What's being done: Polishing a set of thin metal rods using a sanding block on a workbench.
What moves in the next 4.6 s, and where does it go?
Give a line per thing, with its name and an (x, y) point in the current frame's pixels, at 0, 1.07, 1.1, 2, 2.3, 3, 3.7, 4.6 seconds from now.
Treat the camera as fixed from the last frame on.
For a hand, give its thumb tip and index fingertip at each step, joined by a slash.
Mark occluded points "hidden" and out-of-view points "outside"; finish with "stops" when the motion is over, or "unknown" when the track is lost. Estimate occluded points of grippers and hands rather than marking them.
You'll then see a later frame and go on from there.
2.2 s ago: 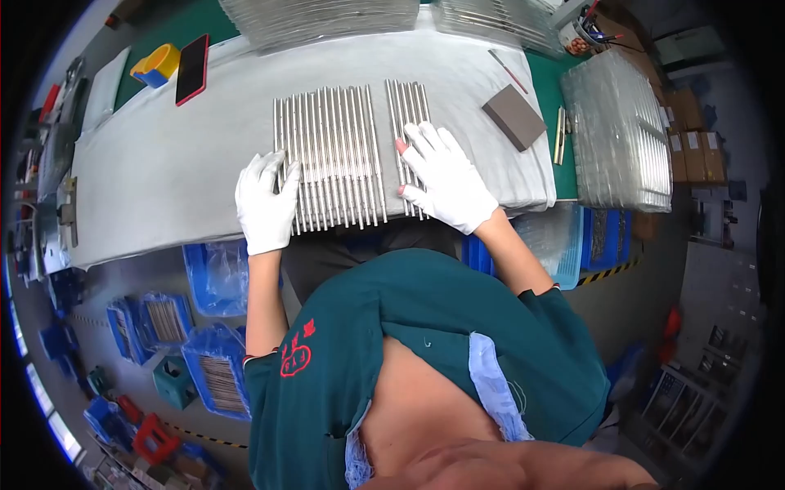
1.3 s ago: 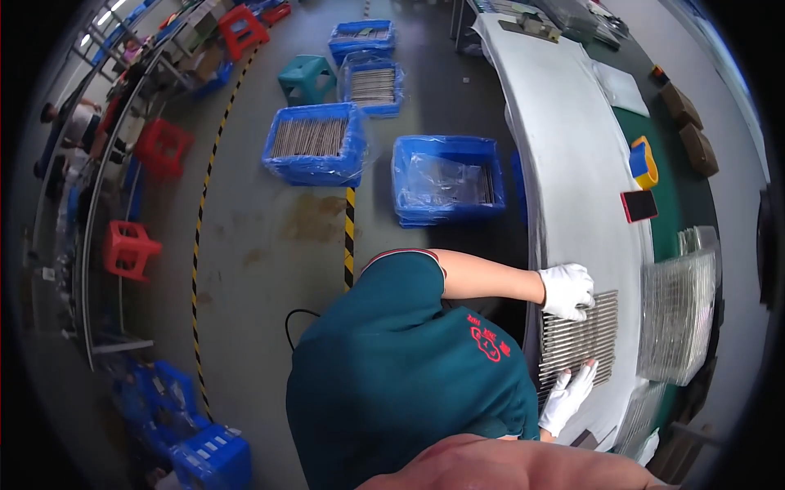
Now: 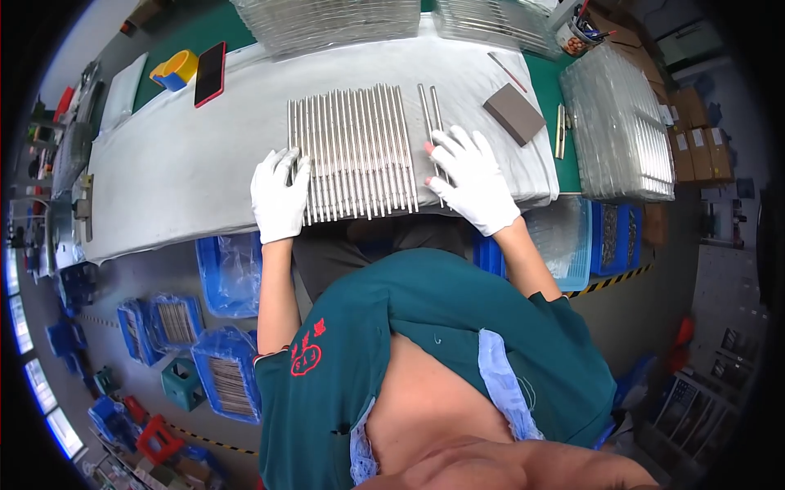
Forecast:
dark gray sanding block: (514, 114) (514, 114) (514, 114) (514, 114) (505, 141) (430, 156) (440, 145) (456, 150)
thin metal rod: hidden (416, 191) (416, 190) (418, 197) (422, 201) (421, 206) (425, 201) (425, 197)
left hand: (306, 164)/(293, 154) (422, 195)/(437, 206) (422, 196)/(435, 205) (408, 207)/(428, 213) (417, 210)/(429, 219) (421, 209)/(432, 220) (426, 210)/(434, 216) (425, 207)/(438, 214)
right hand: (429, 183)/(431, 150) (434, 129)/(426, 117) (437, 137)/(430, 121) (478, 159)/(485, 113) (483, 168)/(506, 117) (439, 197)/(420, 156) (448, 184)/(430, 143) (464, 185)/(444, 141)

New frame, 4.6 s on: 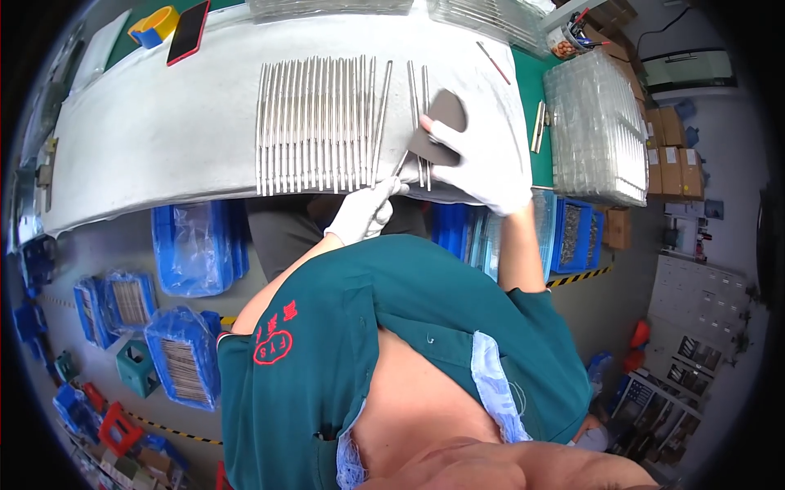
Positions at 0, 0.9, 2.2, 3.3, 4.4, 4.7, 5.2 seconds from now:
dark gray sanding block: (439, 127) (452, 141) (442, 128) (490, 116) (547, 138) (500, 124) (524, 134)
right hand: (439, 166)/(425, 118) (446, 182)/(434, 133) (428, 169)/(415, 125) (425, 154)/(413, 106) (459, 163)/(452, 122) (423, 157)/(411, 116) (456, 162)/(450, 117)

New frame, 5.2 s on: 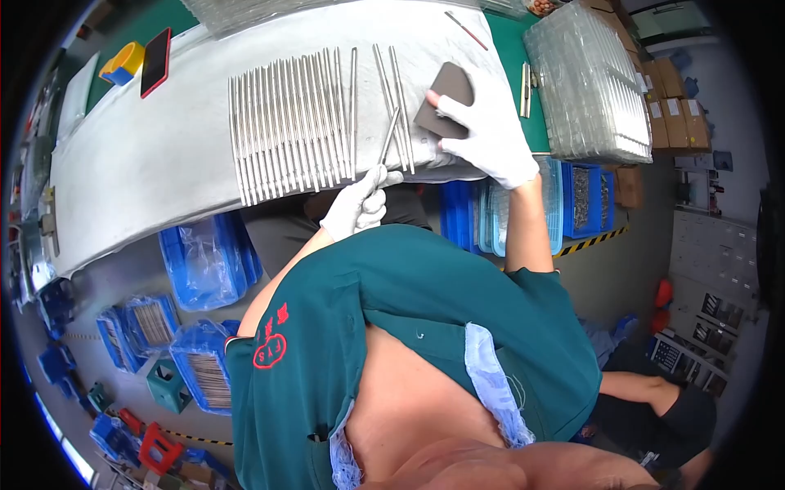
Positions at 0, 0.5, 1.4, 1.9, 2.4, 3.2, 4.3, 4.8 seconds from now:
dark gray sanding block: (445, 102) (437, 102) (402, 101) (406, 116) (437, 121) (395, 121) (491, 93) (491, 93)
thin metal rod: (381, 164) (381, 164) (383, 162) (379, 164) (377, 167) (376, 166) (333, 136) (348, 112)
left hand: (374, 167)/(400, 180) (380, 171)/(391, 182) (383, 173)/(395, 173) (376, 171)/(391, 178) (366, 167)/(391, 176) (379, 173)/(384, 184) (348, 137)/(342, 119) (372, 101)/(365, 89)
right hand: (439, 140)/(422, 95) (435, 141)/(419, 98) (395, 144)/(379, 101) (406, 160)/(385, 114) (440, 162)/(421, 116) (403, 163)/(381, 119) (409, 127)/(417, 87) (389, 121)/(393, 92)

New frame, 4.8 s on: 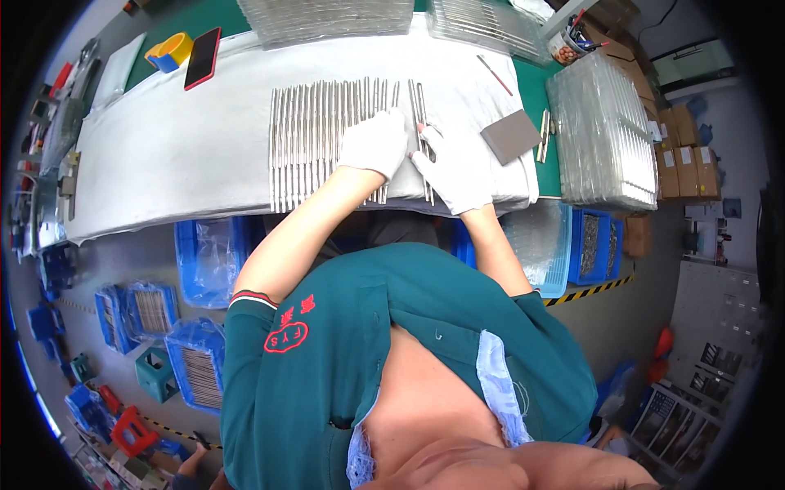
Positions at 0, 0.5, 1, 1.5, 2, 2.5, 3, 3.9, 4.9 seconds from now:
dark gray sanding block: (510, 136) (510, 136) (510, 136) (511, 139) (448, 121) (410, 91) (385, 98) (401, 92) (416, 86)
left hand: (402, 133)/(396, 120) (239, 190)/(236, 175) (367, 215)/(353, 162) (390, 212)/(397, 164) (391, 210)/(402, 172) (399, 210)/(405, 181) (404, 210)/(400, 189) (403, 200)/(390, 170) (400, 197)/(384, 170)
right hand: (416, 153)/(422, 126) (405, 173)/(409, 136) (374, 213)/(369, 162) (494, 156)/(524, 120) (440, 150)/(462, 102) (424, 128)/(403, 89) (411, 130)/(382, 99) (417, 126)/(390, 92) (431, 122)/(407, 87)

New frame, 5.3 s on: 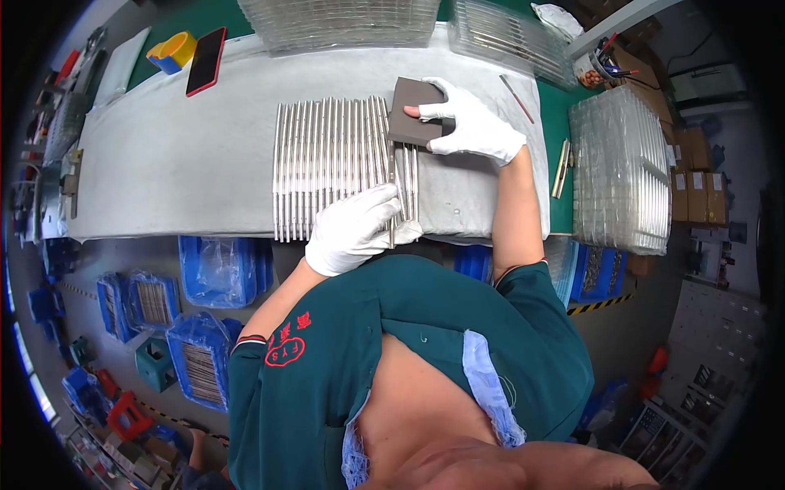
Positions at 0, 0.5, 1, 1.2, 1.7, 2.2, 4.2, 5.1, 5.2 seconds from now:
dark gray sanding block: (416, 111) (476, 69) (478, 92) (477, 92) (476, 90) (492, 75) (491, 90) stops
row of thin metal rods: (341, 167) (347, 168) (347, 167) (347, 167) (345, 167) (345, 167) (346, 165) (380, 164) (385, 163)
left hand: (409, 232)/(393, 206) (416, 247)/(417, 207) (401, 240)/(415, 201) (412, 246)/(421, 200) (411, 250)/(420, 201) (371, 246)/(363, 182) (367, 217)/(352, 158) (336, 199)/(301, 147) (360, 205)/(329, 149)
right hand: (428, 148)/(402, 111) (466, 96)/(482, 55) (470, 95)/(496, 54) (486, 71)/(522, 45) (461, 112)/(480, 67) (474, 94)/(506, 61) (500, 64)/(534, 47) (499, 63)/(531, 45) (496, 64)/(527, 45)

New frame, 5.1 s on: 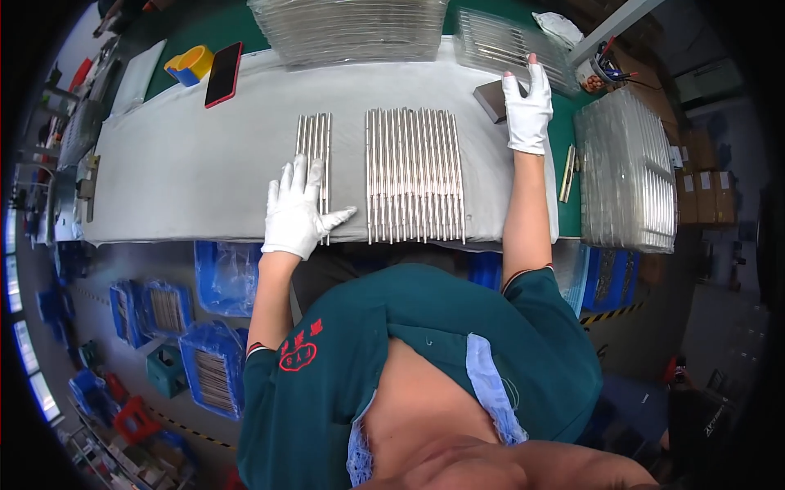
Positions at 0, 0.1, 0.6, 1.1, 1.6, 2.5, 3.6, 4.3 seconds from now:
left hand: (351, 209)/(317, 159) (374, 215)/(343, 161) (375, 245)/(355, 185) (376, 254)/(364, 194) (393, 251)/(392, 190) (436, 253)/(452, 206) (403, 226)/(396, 163) (360, 211)/(330, 158)

